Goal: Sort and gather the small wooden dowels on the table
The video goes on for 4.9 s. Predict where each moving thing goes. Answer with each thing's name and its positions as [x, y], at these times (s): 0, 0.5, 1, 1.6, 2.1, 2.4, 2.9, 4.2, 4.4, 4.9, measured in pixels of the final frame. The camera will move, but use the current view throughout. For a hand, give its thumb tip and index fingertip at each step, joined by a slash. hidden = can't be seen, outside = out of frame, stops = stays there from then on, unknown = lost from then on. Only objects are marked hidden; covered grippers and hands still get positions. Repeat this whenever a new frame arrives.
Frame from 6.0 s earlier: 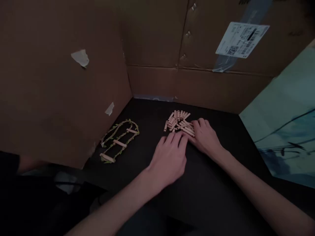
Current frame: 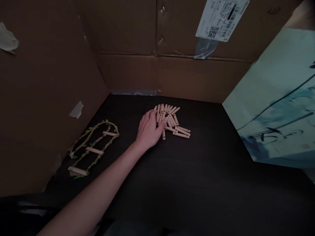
left hand: [164, 120]/[159, 112] [167, 123]/[159, 110] [166, 122]/[160, 110] [170, 130]/[155, 136] [168, 135]/[160, 135] [167, 135]/[164, 129] [165, 134]/[164, 131] [165, 132]/[163, 130] [165, 132]/[163, 130] [185, 146]/[181, 147]

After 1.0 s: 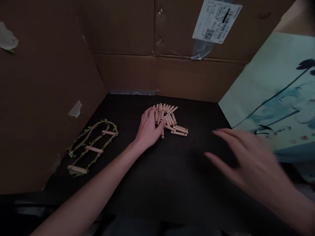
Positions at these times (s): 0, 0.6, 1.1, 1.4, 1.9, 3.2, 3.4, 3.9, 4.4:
left hand: [164, 121]/[158, 109] [169, 128]/[154, 135] [166, 133]/[159, 133] [166, 133]/[162, 128] [164, 132]/[163, 130] [164, 131]/[162, 128] [163, 130]/[162, 128] [183, 144]/[180, 145] [183, 139]/[182, 141]
right hand: [202, 152]/[204, 131] [180, 136]/[184, 134] [183, 133]/[185, 134] [179, 128]/[180, 127] [179, 133]/[179, 128] [183, 134]/[180, 131] [183, 134]/[179, 131] [181, 127]/[179, 132] [176, 135]/[178, 139]

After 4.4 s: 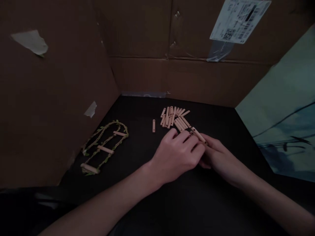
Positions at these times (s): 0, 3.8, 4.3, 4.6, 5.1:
left hand: [198, 145]/[196, 147] [181, 132]/[167, 110] [180, 129]/[166, 107] [162, 109]/[156, 104] [163, 126]/[158, 117]

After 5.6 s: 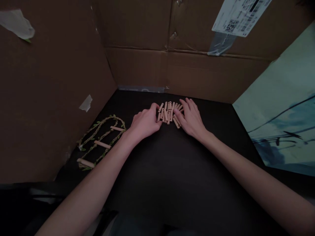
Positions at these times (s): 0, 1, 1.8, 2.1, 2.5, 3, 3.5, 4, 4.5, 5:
single wooden dowel: hidden hidden hidden hidden hidden hidden [149, 126] [152, 121] [159, 114] hidden
left hand: [161, 122]/[159, 110] [154, 123]/[159, 107] [157, 121]/[167, 105] [159, 118]/[167, 106] [158, 115]/[165, 103] [158, 108]/[159, 105] [158, 107]/[153, 103] [155, 127]/[150, 116] [162, 121]/[164, 105] [161, 119]/[165, 109]
right hand: [175, 110]/[180, 101] [164, 125]/[175, 104] [165, 124]/[174, 105] [165, 124]/[174, 105] [164, 124]/[174, 105] [165, 122]/[174, 104] [164, 124]/[173, 103] [164, 125]/[173, 102] [164, 125]/[173, 103] [164, 125]/[172, 105]

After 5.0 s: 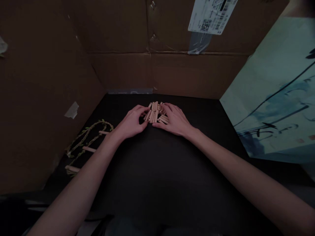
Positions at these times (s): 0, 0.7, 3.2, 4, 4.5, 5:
right hand: [152, 126]/[160, 105] [152, 125]/[160, 104] [178, 99]/[173, 104] [175, 100]/[174, 104] [182, 104]/[188, 100] [178, 100]/[182, 98]

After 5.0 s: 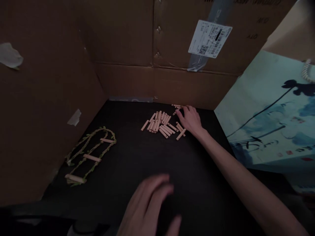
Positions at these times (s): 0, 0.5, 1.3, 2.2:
pile of small wooden dowels: [160, 123] [165, 124] [169, 125] [168, 123]
left hand: [181, 195]/[182, 166] [180, 135]/[164, 113] [180, 139]/[162, 113] [180, 139]/[162, 113]
right hand: [178, 110]/[181, 108] [176, 109]/[177, 109] [171, 111]/[170, 111] [172, 116]/[172, 111]

